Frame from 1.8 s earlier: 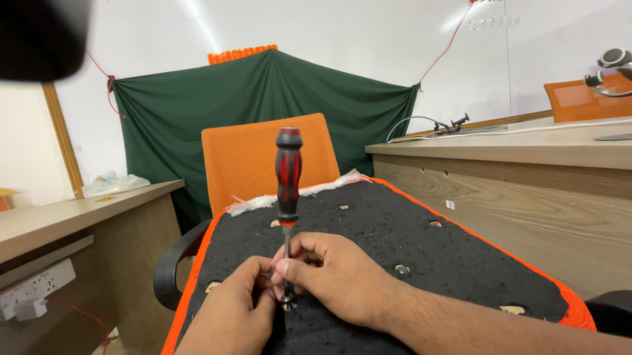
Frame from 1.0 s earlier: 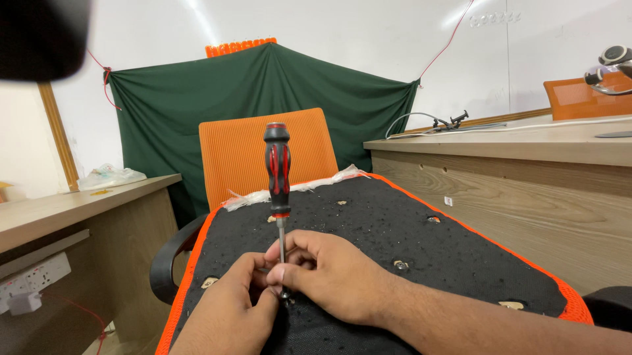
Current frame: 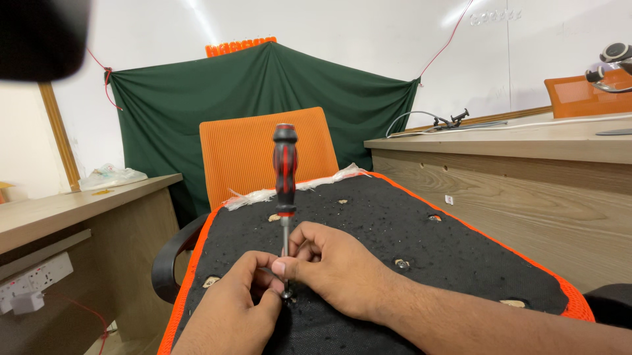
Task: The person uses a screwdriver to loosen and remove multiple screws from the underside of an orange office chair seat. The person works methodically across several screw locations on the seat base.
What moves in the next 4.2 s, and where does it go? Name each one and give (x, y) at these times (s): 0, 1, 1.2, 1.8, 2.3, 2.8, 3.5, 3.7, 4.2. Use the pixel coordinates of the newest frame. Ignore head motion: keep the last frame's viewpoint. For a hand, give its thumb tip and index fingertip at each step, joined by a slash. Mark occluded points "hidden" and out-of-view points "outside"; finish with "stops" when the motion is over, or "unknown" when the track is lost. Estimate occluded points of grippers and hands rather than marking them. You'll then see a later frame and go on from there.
left hand: (280, 290)/(283, 272) (276, 286)/(275, 277) (278, 280)/(276, 264) (265, 291)/(274, 271) (266, 288)/(273, 259) (265, 291)/(268, 266) stops
right hand: (280, 268)/(290, 265) (281, 261)/(277, 260) (281, 264)/(282, 262) (283, 256)/(280, 257) (284, 258)/(273, 260) (284, 257)/(278, 262) (277, 264)/(288, 261) (278, 261)/(277, 257) (282, 266)/(277, 259)

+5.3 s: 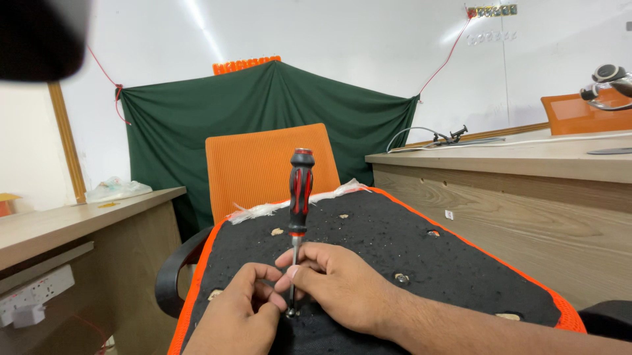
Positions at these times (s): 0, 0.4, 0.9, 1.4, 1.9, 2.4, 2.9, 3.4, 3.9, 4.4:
right hand: (291, 273)/(281, 271) (292, 266)/(285, 269) (292, 269)/(285, 271) (289, 269)/(280, 270) (289, 270)/(289, 277) (288, 279)/(297, 277) (286, 270)/(286, 272) (285, 272)/(282, 271) (292, 264)/(283, 266) (290, 271)/(293, 273)

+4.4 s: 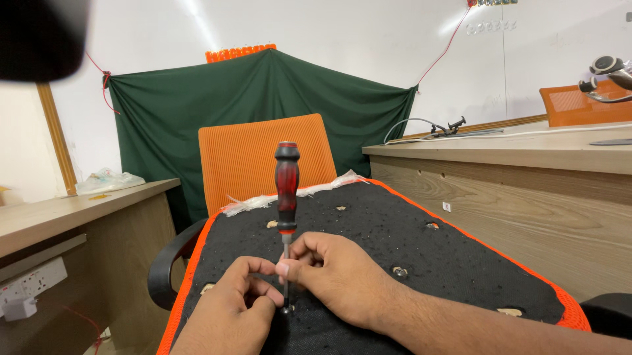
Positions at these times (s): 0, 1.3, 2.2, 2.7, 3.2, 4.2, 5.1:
red and black screwdriver: (286, 214) (268, 217) (280, 216) (343, 184) (412, 193) (406, 182) (395, 189)
small dark metal screw: hidden hidden (323, 271) (323, 271) (348, 269) (399, 265) hidden
left hand: (272, 295)/(271, 278) (293, 302)/(272, 313) (293, 304)/(275, 315) (306, 294)/(279, 280) (351, 270)/(352, 265) (391, 271)/(391, 273) (394, 272)/(384, 272)
right hand: (285, 269)/(287, 271) (272, 240)/(253, 216) (275, 231)/(263, 216) (332, 191)/(331, 188) (407, 186)/(404, 192) (404, 181)/(394, 171) (397, 219)/(382, 220)

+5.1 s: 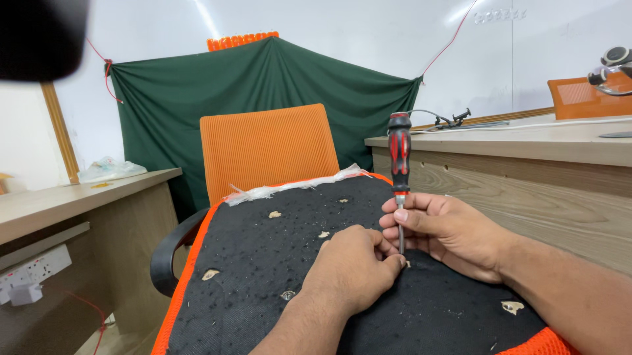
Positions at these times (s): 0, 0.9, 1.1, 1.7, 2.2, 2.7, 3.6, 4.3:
red and black screwdriver: (401, 180) (395, 174) (405, 172) (396, 177) (400, 177) (405, 176) (391, 177) (385, 180)
left hand: (399, 264)/(388, 263) (389, 254)/(383, 261) (390, 254)/(384, 262) (405, 266)/(387, 268) (396, 260)/(390, 265) (398, 263)/(390, 264) (399, 261)/(387, 264) (403, 267)/(389, 267)
right hand: (402, 211)/(387, 211) (388, 202)/(397, 206) (395, 198)/(396, 202) (390, 205)/(398, 209) (394, 206)/(403, 211) (396, 204)/(408, 211) (401, 206)/(386, 217) (394, 208)/(391, 218)

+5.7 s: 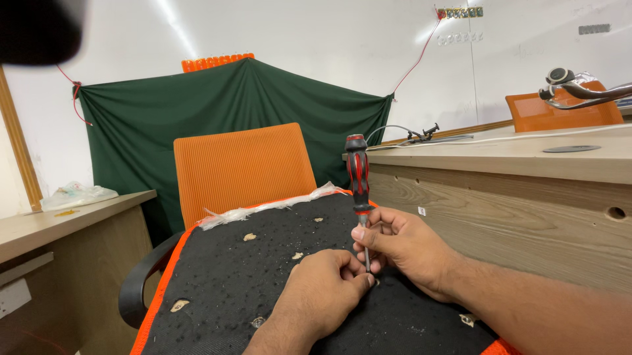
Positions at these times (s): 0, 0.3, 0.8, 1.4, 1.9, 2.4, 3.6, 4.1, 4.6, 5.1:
red and black screwdriver: (360, 198) (360, 198) (356, 201) (356, 201) (361, 201) (360, 200) (352, 202) (366, 200) (375, 201) (380, 201)
left hand: (371, 283)/(359, 286) (371, 280)/(360, 287) (367, 280)/(356, 283) (365, 282)/(340, 269) (364, 280)/(338, 267) (361, 277)/(337, 260) (358, 279)/(338, 263) (367, 288)/(353, 282) (321, 315)/(316, 295) (273, 292)/(234, 311)
right hand: (357, 230)/(361, 235) (358, 229)/(363, 235) (351, 238)/(359, 248) (351, 243)/(358, 246) (355, 239)/(359, 246) (354, 233)/(365, 247) (353, 247)/(357, 248) (355, 241)/(359, 247) (357, 240)/(363, 246) (362, 233)/(367, 250)

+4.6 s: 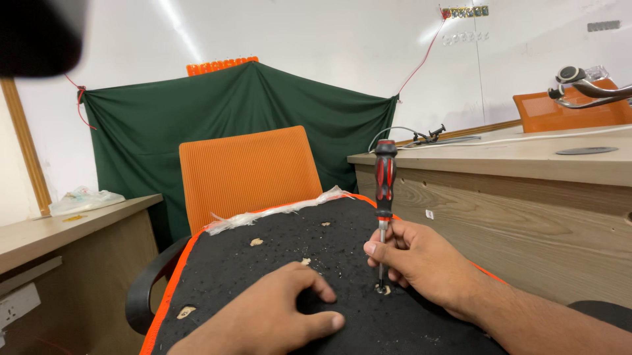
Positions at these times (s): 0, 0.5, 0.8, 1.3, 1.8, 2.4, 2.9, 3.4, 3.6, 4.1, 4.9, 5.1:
red and black screwdriver: (384, 205) (389, 206) (394, 205) (408, 230) (398, 226) (431, 248) (443, 199) (422, 227) (442, 202) (402, 253) (429, 264) (440, 240)
orange chair seat with black underside: (343, 294) (343, 294) (343, 294) (343, 294) (339, 289) (340, 289) (341, 281) (336, 278) (331, 275) (333, 274) (318, 268) (321, 261)
small dark metal screw: (381, 288) (379, 293) (378, 291) (382, 289) (375, 260) stops
left hand: (330, 324)/(325, 303) (280, 300)/(241, 320) (263, 287)/(235, 330) (229, 276)/(209, 293) (209, 280)/(206, 282) (190, 302)/(199, 275) (197, 311)/(197, 288) (191, 303)/(195, 271) (188, 318)/(199, 287) (198, 277)/(217, 262) (164, 267)/(160, 238) (161, 270)/(155, 240)
right hand: (366, 245)/(372, 252) (372, 238)/(376, 256) (375, 242)/(377, 257) (384, 260)/(379, 270) (380, 255)/(374, 268) (406, 273)/(402, 289) (419, 224)/(417, 244) (395, 247)/(385, 257) (408, 217)/(403, 236) (381, 271)/(380, 276) (387, 259)/(387, 269) (393, 241)/(393, 254)

